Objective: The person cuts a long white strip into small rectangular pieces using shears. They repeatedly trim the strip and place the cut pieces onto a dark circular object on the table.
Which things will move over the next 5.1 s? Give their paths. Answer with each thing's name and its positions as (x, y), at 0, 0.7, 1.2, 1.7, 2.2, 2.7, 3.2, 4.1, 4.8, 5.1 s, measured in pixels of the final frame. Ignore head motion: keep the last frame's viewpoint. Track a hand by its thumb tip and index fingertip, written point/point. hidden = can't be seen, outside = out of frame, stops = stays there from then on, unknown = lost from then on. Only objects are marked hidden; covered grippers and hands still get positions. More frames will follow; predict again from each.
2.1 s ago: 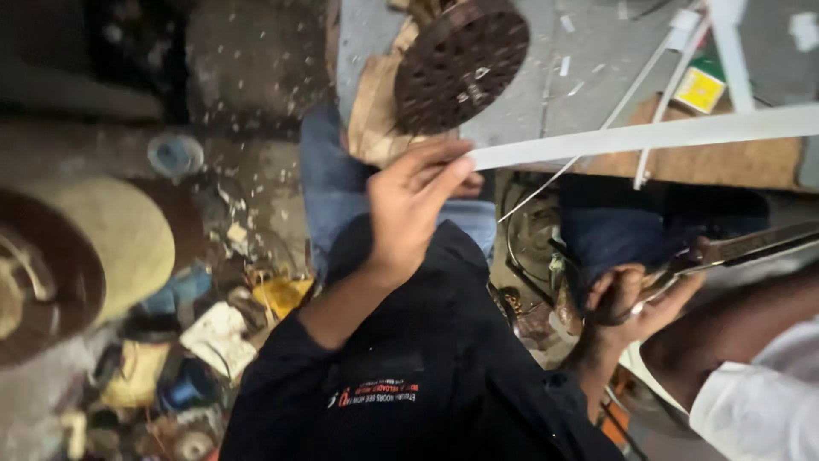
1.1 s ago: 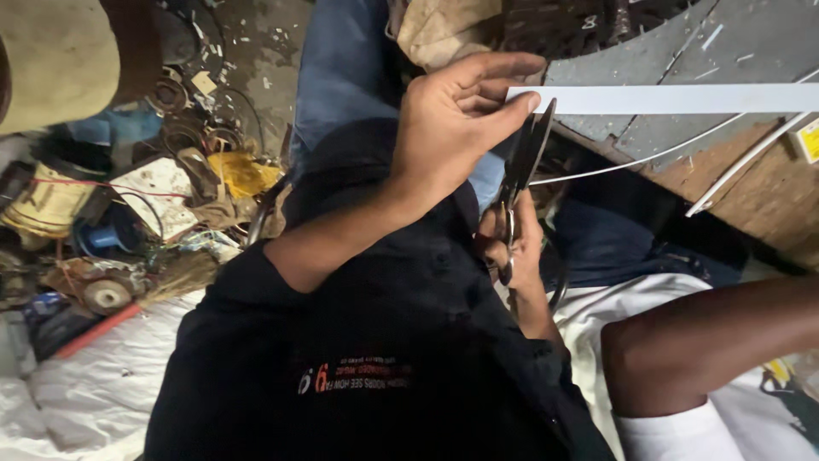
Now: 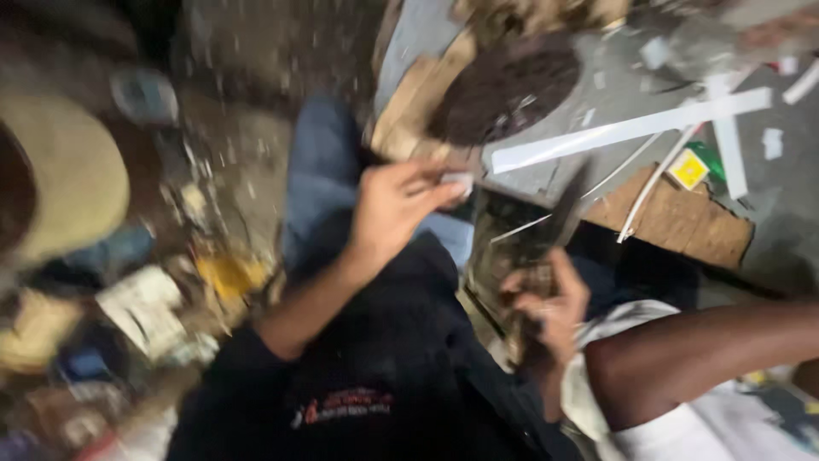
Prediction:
large metal shears: (553, 237) (610, 146) stops
dark round slotted motor stator: (509, 90) (509, 90) (509, 90) (518, 112) (509, 112) (511, 111) (511, 100) (512, 101) (513, 67) (586, 17)
small white rectangular piece: (457, 184) (492, 215) (468, 212) (558, 115) (557, 106) (548, 99) (533, 91) hidden hidden hidden
left hand: (454, 188)/(459, 168) (480, 199)/(488, 193) (460, 201)/(458, 191) (508, 92)/(513, 39) (500, 86)/(510, 62) (499, 83)/(508, 54) (526, 108)/(521, 44) (489, 71)/(501, 60) outside outside
right hand: (511, 286)/(526, 240) (484, 238)/(511, 201) (481, 230)/(488, 203) (558, 127)/(581, 116) (541, 122)/(581, 105) (541, 111)/(567, 102) (549, 122)/(565, 109) (536, 99)/(556, 98) (511, 191)/(515, 156) (584, 188)/(604, 151)

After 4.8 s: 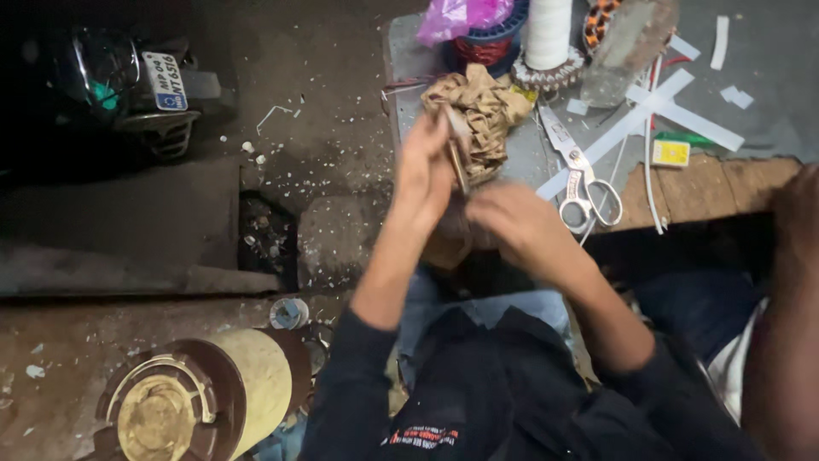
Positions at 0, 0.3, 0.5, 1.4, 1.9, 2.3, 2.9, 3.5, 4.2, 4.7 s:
long white strip: (616, 133) (616, 133) (616, 133) (616, 133) (569, 177) (568, 193) (560, 178) (550, 185) (561, 184) (548, 183)
large metal shears: (576, 164) (576, 164) (564, 143) (566, 203) (574, 218) (589, 210) (596, 233) (581, 211) (582, 217) (532, 322)
dark round slotted motor stator: (456, 160) (471, 114) (455, 137) stops
small white rectangular piece: hidden hidden (428, 92) (474, 262) (480, 257) (476, 256) (479, 250) (485, 255) (480, 247) (463, 246)
left hand: (442, 113)/(450, 102) (444, 75)/(450, 57) (418, 90)/(421, 86) (463, 268)/(468, 259) (473, 262)/(472, 247) (470, 263)/(477, 240) (471, 257)/(474, 241) (474, 261)/(477, 245) (481, 252)/(481, 236) (468, 245)/(465, 234)
right hand: (488, 231)/(468, 210) (546, 200)/(536, 171) (576, 200)/(576, 171) (552, 222)/(561, 180) (506, 257)/(541, 226) (506, 242)/(558, 210) (503, 243)/(557, 221) (490, 242)/(534, 212) (492, 240)/(539, 212) (540, 371)/(529, 306)

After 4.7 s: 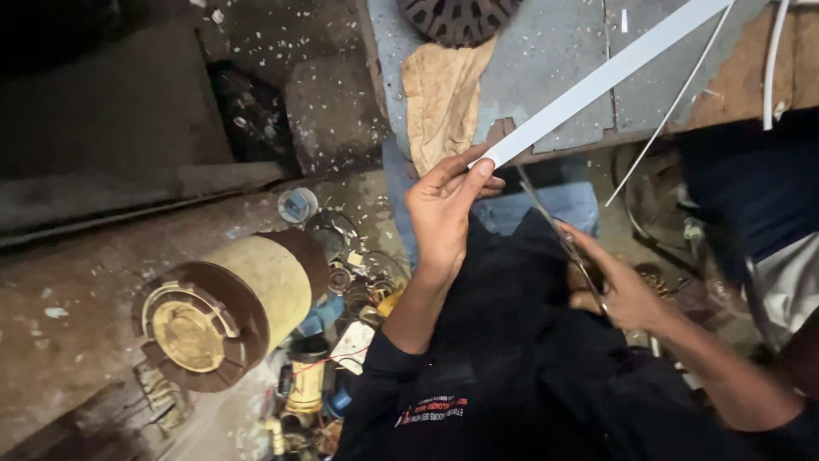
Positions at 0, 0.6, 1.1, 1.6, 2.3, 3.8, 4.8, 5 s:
long white strip: (614, 70) (612, 78) (615, 70) (667, 40) (672, 65) (664, 94) (646, 77) (639, 77)
large metal shears: (563, 239) (541, 223) (537, 222) (639, 147) (598, 155) (640, 139) (560, 213) (552, 214)
small white rectangular piece: (480, 165) (490, 172) (487, 174) (498, 126) hidden (528, 186) (519, 161) (513, 163)
left hand: (486, 166)/(484, 147) (492, 176)/(488, 157) (487, 178)/(485, 161) (489, 134)/(490, 113) (495, 181)/(488, 164) (512, 196)/(518, 170) (513, 170)/(508, 152) (509, 171)/(504, 152)
right hand: (564, 305)/(562, 225) (543, 278)/(526, 204) (537, 276)/(526, 209) (589, 197)/(647, 124) (540, 201)/(608, 148) (544, 173)/(627, 124) (572, 277)/(553, 200) (558, 277)/(541, 203)

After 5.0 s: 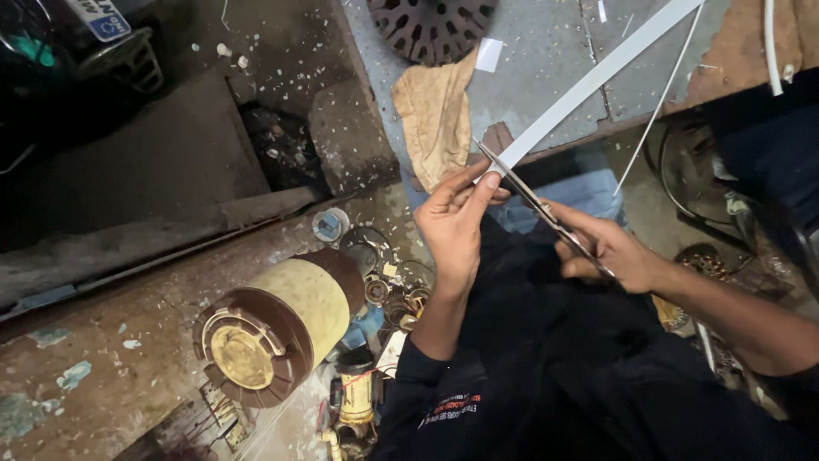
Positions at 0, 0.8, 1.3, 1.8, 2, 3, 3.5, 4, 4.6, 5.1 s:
long white strip: (601, 73) (621, 52) (573, 79) (669, 60) (646, 71) (654, 85) (660, 92) (618, 59) (626, 69) (637, 54)
large metal shears: (548, 215) (632, 143) (528, 167) (628, 141) (627, 137) (637, 143) (642, 151) (580, 237) (563, 218) (568, 217)
small white rectangular piece: (494, 173) (479, 125) (495, 160) (512, 196) (514, 205) (514, 208) (506, 207) (512, 189) (517, 170) (510, 162)
left hand: (491, 181)/(485, 164) (474, 133)/(474, 107) (479, 199)/(478, 184) (498, 207)/(503, 184) (499, 213)/(505, 189) (498, 220)/(503, 200) (506, 214)/(496, 178) (486, 175)/(482, 156) (507, 179)/(505, 161) (500, 172)/(496, 153)
right hand: (560, 277)/(537, 204) (590, 196)/(635, 118) (534, 210)/(542, 139) (532, 177)/(597, 137) (528, 186)/(593, 143) (531, 192)/(602, 146) (534, 191)/(619, 145) (582, 299)/(583, 218) (566, 277)/(543, 205) (567, 275)/(552, 211)

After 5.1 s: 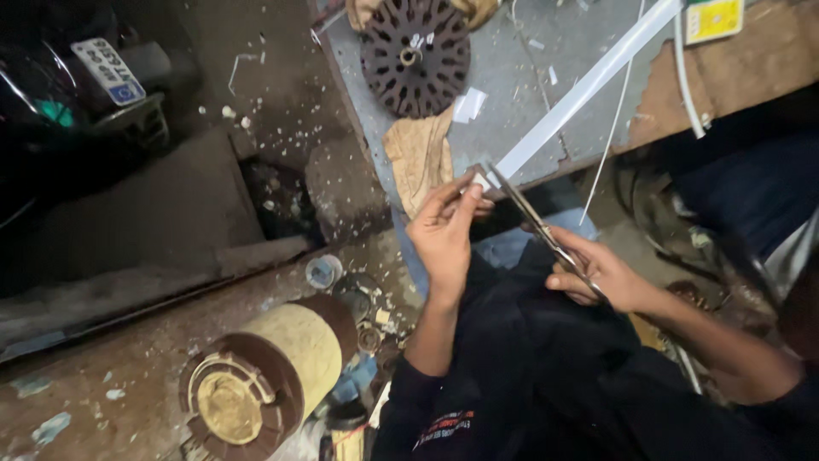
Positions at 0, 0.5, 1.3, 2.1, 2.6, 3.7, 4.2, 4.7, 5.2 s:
long white strip: (585, 87) (585, 87) (553, 117) (632, 109) (618, 101) (605, 108) (556, 97) (586, 103) (585, 82)
large metal shears: (544, 232) (551, 121) (495, 178) (593, 199) (609, 150) (599, 160) (571, 248) (543, 226) (548, 226)
small white rectangular piece: (484, 182) (483, 188) (473, 196) (490, 202) (503, 206) (490, 205) (491, 195) (492, 186) (492, 184)
left hand: (475, 191)/(470, 175) (475, 189)/(474, 176) (467, 210)/(465, 197) (487, 205)/(481, 194) (490, 215)/(495, 192) (494, 208)/(489, 187) (469, 190)/(464, 172) (488, 192)/(483, 176) (487, 188)/(482, 172)
right hand: (547, 286)/(530, 228) (547, 171)/(581, 90) (501, 220)/(512, 152) (513, 224)/(564, 184) (521, 191)/(583, 143) (503, 192)/(567, 155) (571, 308)/(564, 230) (558, 283)/(532, 215) (551, 278)/(533, 218)

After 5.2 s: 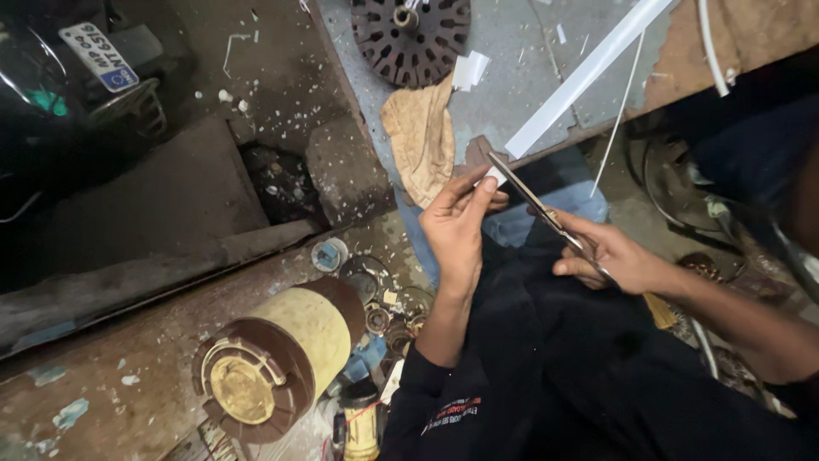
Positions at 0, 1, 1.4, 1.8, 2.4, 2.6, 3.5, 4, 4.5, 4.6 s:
long white strip: (589, 72) (556, 120) (654, 94) (626, 96) (627, 98) (624, 100) (580, 88) (582, 105) (595, 88) (595, 88)
large metal shears: (553, 220) (517, 208) (596, 178) (614, 137) (612, 139) (613, 140) (592, 243) (557, 224) (568, 224) (587, 208)
small white rectangular piece: (494, 178) hidden hidden (521, 200) (520, 204) (517, 206) (507, 189) (502, 181) (497, 168) (495, 141)
left hand: (489, 183)/(484, 166) (478, 209)/(472, 197) (513, 201)/(511, 186) (508, 211)/(510, 187) (506, 216)/(508, 196) (504, 216)/(501, 187) (491, 185)/(484, 165) (503, 185)/(498, 169) (501, 175)/(494, 156) (492, 157)/(484, 135)
right hand: (556, 273)/(538, 212) (536, 229)/(529, 176) (532, 190)/(590, 150) (530, 189)/(589, 138) (528, 190)/(587, 139) (531, 188)/(592, 139) (596, 303)/(583, 225) (567, 281)/(541, 214) (569, 270)/(549, 210) (579, 256)/(568, 191)

